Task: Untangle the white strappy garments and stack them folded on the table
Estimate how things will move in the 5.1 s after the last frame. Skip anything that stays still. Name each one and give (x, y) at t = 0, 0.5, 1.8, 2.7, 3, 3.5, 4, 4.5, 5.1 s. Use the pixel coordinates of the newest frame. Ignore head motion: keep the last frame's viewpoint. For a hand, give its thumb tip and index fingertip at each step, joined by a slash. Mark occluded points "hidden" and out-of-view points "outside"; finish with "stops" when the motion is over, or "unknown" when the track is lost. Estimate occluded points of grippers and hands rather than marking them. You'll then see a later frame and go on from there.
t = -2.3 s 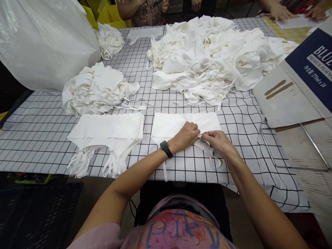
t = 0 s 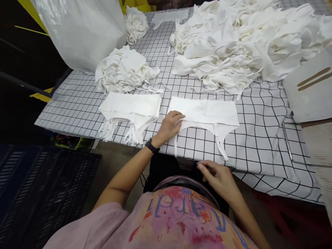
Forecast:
white strappy garment: (203, 116) (200, 118) (195, 127) (201, 118) (202, 115) stops
left hand: (182, 120)/(187, 118) (179, 141)/(180, 137) (179, 141)/(180, 136) (180, 119)/(184, 117) (181, 119)/(183, 120) (179, 116)/(181, 119) (185, 116)/(187, 118) (186, 116)/(185, 119) (185, 116)/(183, 121)
right hand: (199, 165)/(198, 165) (174, 169)/(176, 175) (185, 203)/(183, 194) (188, 135)/(189, 138) (189, 128)/(190, 133) (188, 122)/(188, 128) (186, 120)/(187, 127) stops

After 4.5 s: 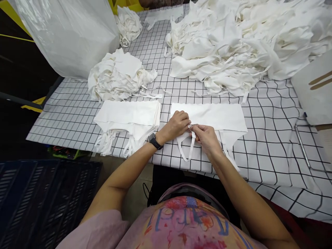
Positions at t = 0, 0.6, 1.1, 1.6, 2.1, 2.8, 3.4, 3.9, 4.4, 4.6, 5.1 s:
left hand: (189, 123)/(188, 126) (188, 123)/(186, 129) (188, 123)/(185, 128) (189, 124)/(185, 130) (189, 123)/(185, 131) (189, 124)/(185, 132) (178, 123)/(183, 125) (168, 123)/(175, 122) (173, 111)/(172, 101) (172, 111)/(174, 103) (173, 112)/(176, 102)
right hand: (189, 127)/(190, 132) (189, 128)/(191, 134) (190, 128)/(192, 134) (190, 128)/(192, 134) (191, 130)/(193, 134) (194, 128)/(195, 132) (197, 138)/(196, 142) (241, 121)/(243, 116) unknown

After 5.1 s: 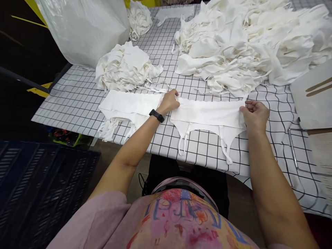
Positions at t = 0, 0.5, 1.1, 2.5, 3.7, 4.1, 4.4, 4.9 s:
left hand: (175, 107)/(178, 98) (175, 105)/(177, 102) (187, 124)/(181, 127) (179, 149)/(177, 152) (227, 164)/(226, 162) (226, 167)/(226, 164) (223, 173)/(227, 168) (177, 113)/(179, 110)

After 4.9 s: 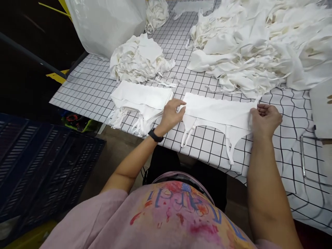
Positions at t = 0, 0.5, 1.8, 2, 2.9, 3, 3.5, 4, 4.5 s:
white strappy garment: (218, 116) (218, 116) (216, 113) (216, 113) (223, 134) (219, 150) (110, 155) (125, 111) (146, 103)
left hand: (185, 109)/(187, 106) (186, 100)/(188, 93) (192, 97)/(186, 94) (193, 95)/(186, 94) (163, 106)/(162, 106) (139, 118)/(140, 117) (5, 132)/outside (82, 86)/(77, 88) (121, 85)/(119, 84)
right hand: (252, 111)/(256, 107) (252, 110)/(256, 106) (258, 106)/(257, 105) (259, 105)/(258, 105) unknown

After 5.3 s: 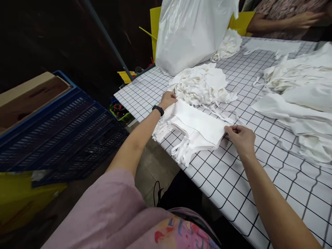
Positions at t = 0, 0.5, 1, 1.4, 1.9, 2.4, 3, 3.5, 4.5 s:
left hand: (176, 101)/(176, 100) (175, 104)/(176, 100) (172, 108)/(173, 103) (189, 108)/(190, 102) (264, 152)/(271, 151) (301, 147)/(311, 136) (282, 124)/(294, 115) (207, 89)/(210, 80) (215, 86)/(210, 77)
right hand: (225, 127)/(227, 131) (223, 129)/(226, 129) (222, 129)/(225, 129) (240, 143)/(238, 142) (301, 178)/(290, 176) (305, 175)/(293, 173) (304, 175)/(290, 172) (239, 112)/(237, 108) (222, 73)/(221, 74)

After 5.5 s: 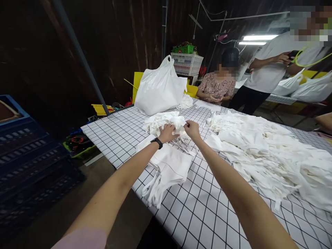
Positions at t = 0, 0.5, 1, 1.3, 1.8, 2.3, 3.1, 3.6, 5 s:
white strappy garment: (179, 124) (184, 121) (202, 128) (225, 142) (282, 247) outside (239, 241) (240, 240) (241, 238)
left hand: (178, 135)/(175, 132) (176, 129)/(173, 121) (187, 117)/(184, 123) (208, 129)/(198, 134) (246, 221)/(224, 210) (226, 231)/(217, 227) (213, 223)/(201, 223) (218, 228)/(201, 223) (218, 234)/(201, 220)
right hand: (185, 125)/(184, 128) (193, 114)/(193, 115) (223, 104)/(225, 109) (264, 117)/(266, 128) outside outside outside outside outside

